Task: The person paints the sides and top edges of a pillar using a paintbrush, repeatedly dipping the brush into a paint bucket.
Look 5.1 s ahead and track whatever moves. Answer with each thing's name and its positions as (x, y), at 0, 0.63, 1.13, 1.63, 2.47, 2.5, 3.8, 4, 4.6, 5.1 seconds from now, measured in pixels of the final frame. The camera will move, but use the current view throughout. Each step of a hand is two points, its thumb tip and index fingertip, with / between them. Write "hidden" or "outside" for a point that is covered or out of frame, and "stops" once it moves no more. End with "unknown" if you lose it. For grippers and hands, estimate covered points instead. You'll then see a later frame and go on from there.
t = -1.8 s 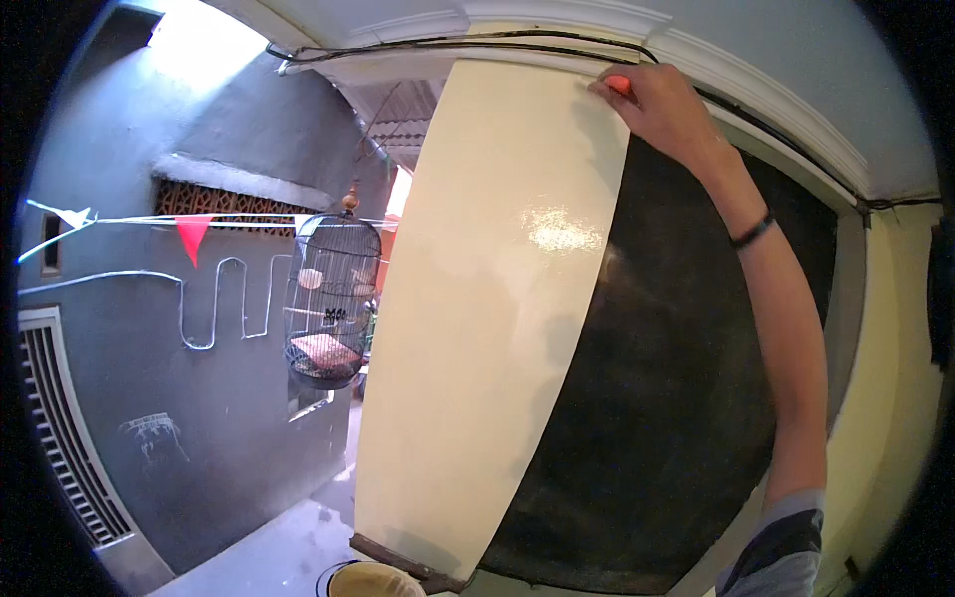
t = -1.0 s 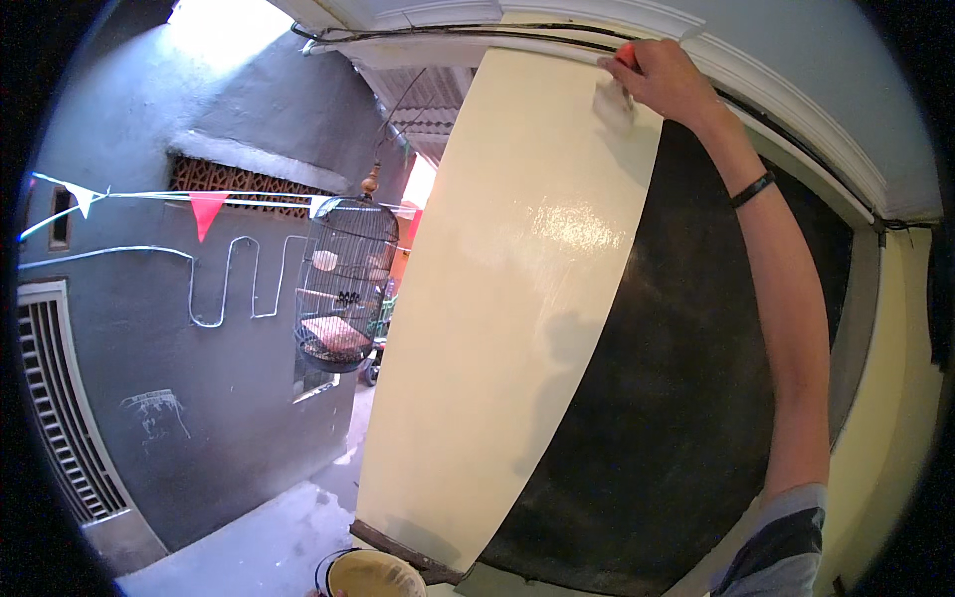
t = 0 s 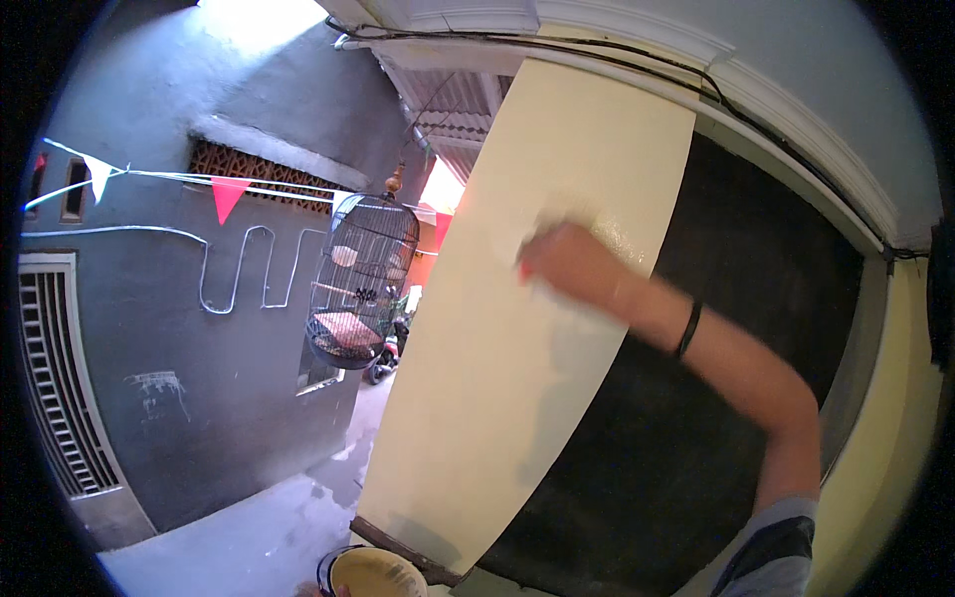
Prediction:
paintbrush with orange handle: (537, 251) (550, 116) (547, 138) (412, 335) (401, 327) (408, 299) (467, 348) (463, 339) (442, 418) (523, 325)
right hand: (533, 273)/(529, 271) (545, 134)/(555, 132) (525, 113)/(548, 122) (422, 334)/(437, 327) (402, 331)/(420, 328) (403, 306)/(422, 306) (445, 398)/(454, 387) (450, 348)/(474, 346) (425, 452)/(436, 444) (506, 370)/(510, 364)

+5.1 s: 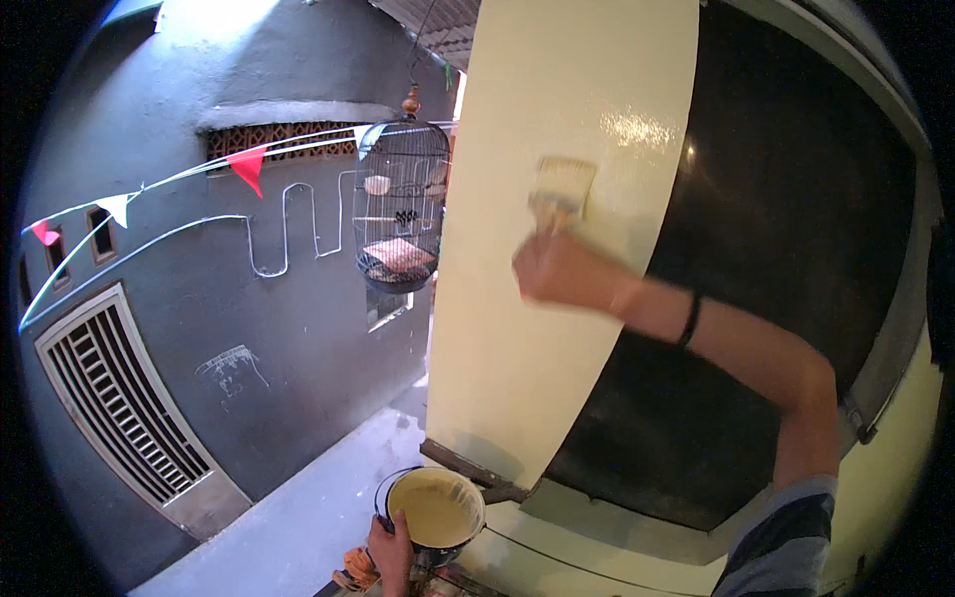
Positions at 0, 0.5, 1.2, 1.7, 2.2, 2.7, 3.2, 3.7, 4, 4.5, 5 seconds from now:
paintbrush with orange handle: (554, 213) (618, 142) (659, 166) (682, 387) (687, 496) (693, 509) (673, 466) (599, 430) (492, 496) (518, 490) (497, 484)
bucket of yellow paint: (434, 513) (435, 517) (428, 517) (421, 510) (403, 511) (409, 511) (427, 512) (438, 504) (435, 512) stops
left hand: (400, 512)/(392, 525) (400, 515)/(393, 527) (395, 509)/(388, 520) (386, 509)/(385, 518) (365, 503)/(368, 511) (368, 502)/(361, 499) (384, 502)/(383, 511) (398, 504)/(389, 509) (402, 508)/(397, 524) stops
right hand: (543, 264)/(546, 258) (611, 125)/(632, 144) (645, 172)/(663, 175) (704, 405)/(710, 396) (703, 526)/(695, 517) (687, 544)/(680, 533) (686, 498)/(678, 496) (622, 468)/(622, 447) (537, 504)/(508, 491) (565, 486)/(536, 479) (522, 478)/(530, 480)

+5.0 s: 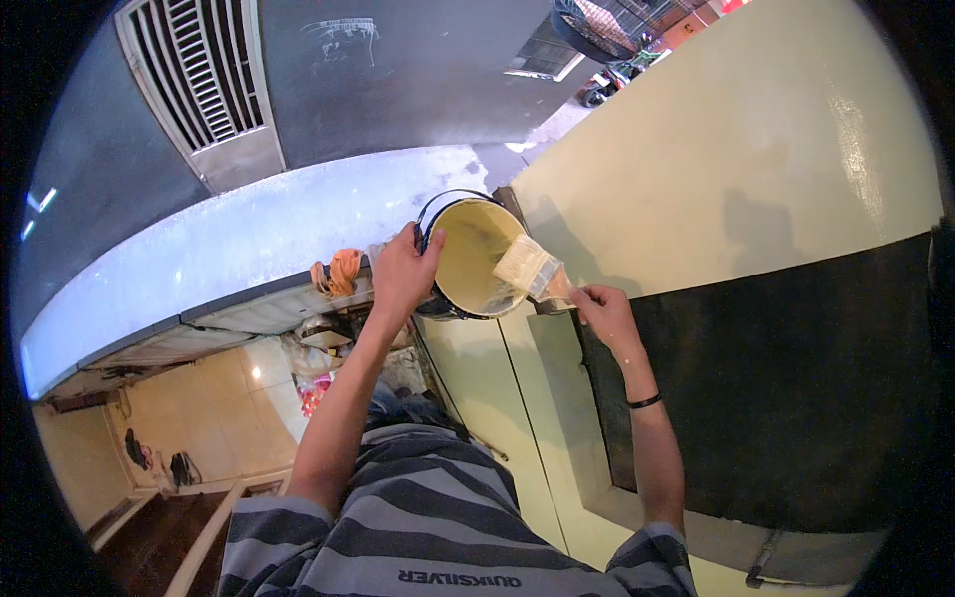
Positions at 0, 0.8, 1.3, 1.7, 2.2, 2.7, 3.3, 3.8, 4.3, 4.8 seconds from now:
paintbrush with orange handle: (546, 279) (540, 248) (500, 269) (547, 249) (824, 263) hidden hidden hidden hidden hidden
bucket of yellow paint: (472, 261) (476, 258) (478, 260) (480, 250) (462, 262) (469, 253) (480, 246) (483, 245) (482, 235) (482, 232)
right hand: (575, 295)/(576, 302) (596, 254)/(596, 250) (524, 293)/(524, 289) (591, 238)/(594, 236) (834, 328)/(827, 309) unknown

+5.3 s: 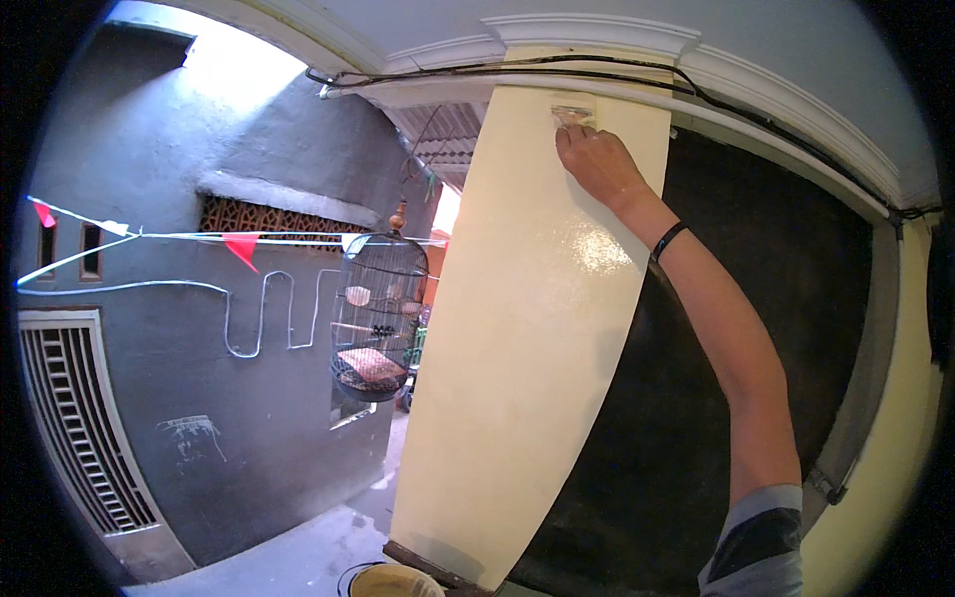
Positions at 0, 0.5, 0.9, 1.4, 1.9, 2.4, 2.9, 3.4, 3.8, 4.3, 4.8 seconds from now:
paintbrush with orange handle: (571, 119) (604, 126) (628, 129) (663, 136) (658, 136) (635, 129) (611, 130) (608, 230) (632, 182) (613, 123) (555, 208)
right hand: (579, 149)/(576, 140) (610, 152)/(611, 149) (632, 157)/(634, 150) (662, 165)/(667, 158) (664, 161)/(663, 150) (645, 156)/(639, 140) (621, 155)/(618, 151) (609, 199)/(621, 200) (635, 220)/(635, 214) (628, 147)/(620, 132) (574, 217)/(571, 206)

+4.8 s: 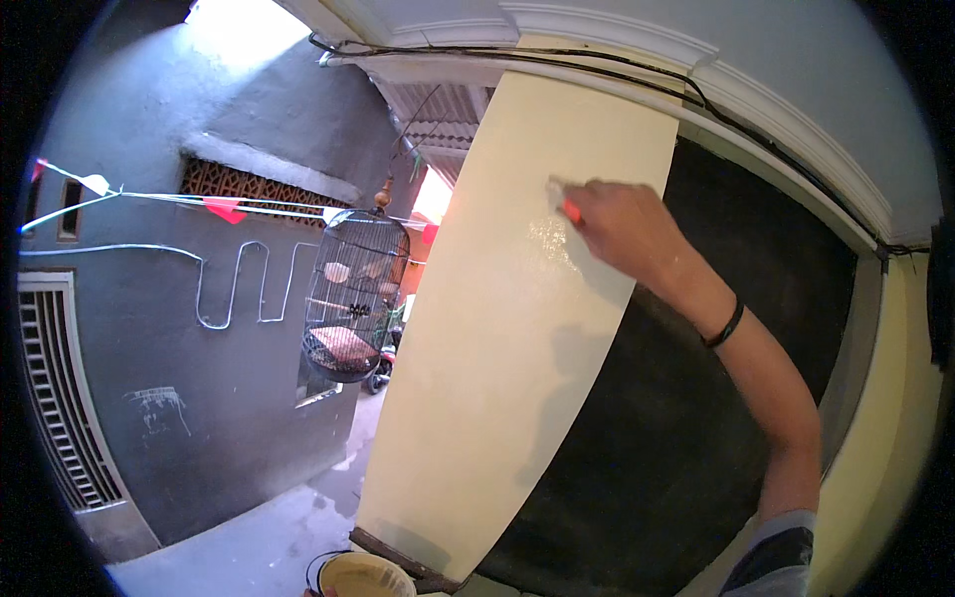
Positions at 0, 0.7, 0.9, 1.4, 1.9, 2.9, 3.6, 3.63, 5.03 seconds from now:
paintbrush with orange handle: (566, 201) (573, 126) (586, 122) (571, 117) (555, 107) (520, 97) (549, 96) (544, 70) (612, 144)
right hand: (584, 213)/(582, 202) (583, 149)/(581, 148) (581, 150)/(583, 147) (570, 141)/(569, 135) (554, 132)/(556, 129) (517, 121)/(518, 118) (541, 83)/(556, 85) (534, 87)/(547, 88) (603, 150)/(611, 151)

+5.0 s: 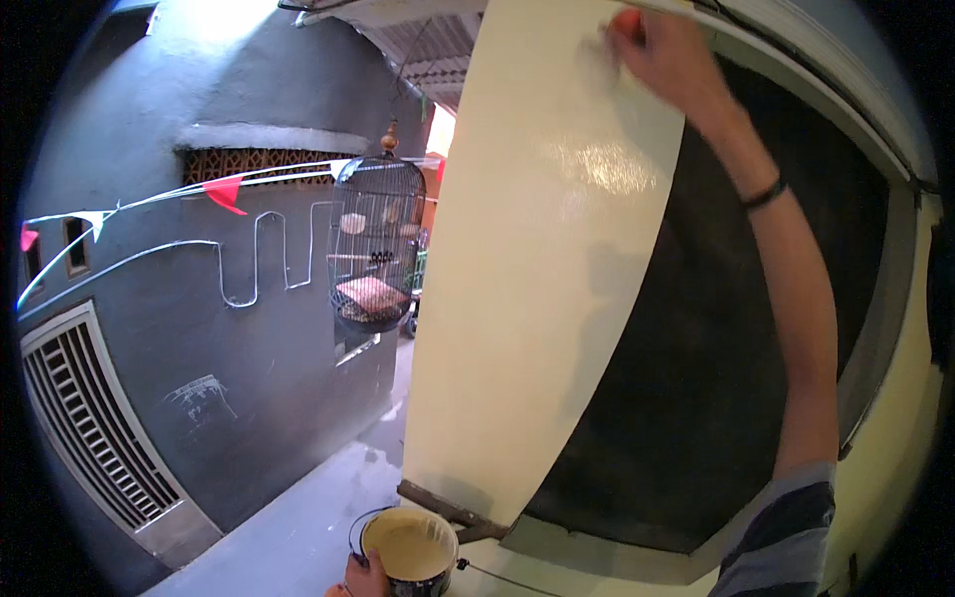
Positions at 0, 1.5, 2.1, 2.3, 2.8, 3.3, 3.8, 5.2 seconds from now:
paintbrush with orange handle: (613, 45) (658, 167) (531, 440) (608, 318) (597, 426) (625, 508) (614, 505) (470, 524)
bucket of yellow paint: (407, 551) (402, 549) (411, 554) (408, 553) (412, 550) (389, 553) (387, 555) (414, 549)
left hand: (377, 550)/(371, 560) (368, 544)/(364, 551) (378, 548)/(372, 552) (372, 549)/(368, 556) (369, 544)/(370, 550) (353, 548)/(352, 551) (347, 548)/(347, 552) (380, 548)/(377, 562)
right hand: (604, 51)/(614, 54) (650, 145)/(657, 148) (535, 449)/(544, 440) (607, 325)/(613, 324) (600, 454)/(605, 435) (658, 530)/(647, 529) (654, 518)/(638, 514) (524, 532)/(512, 522)

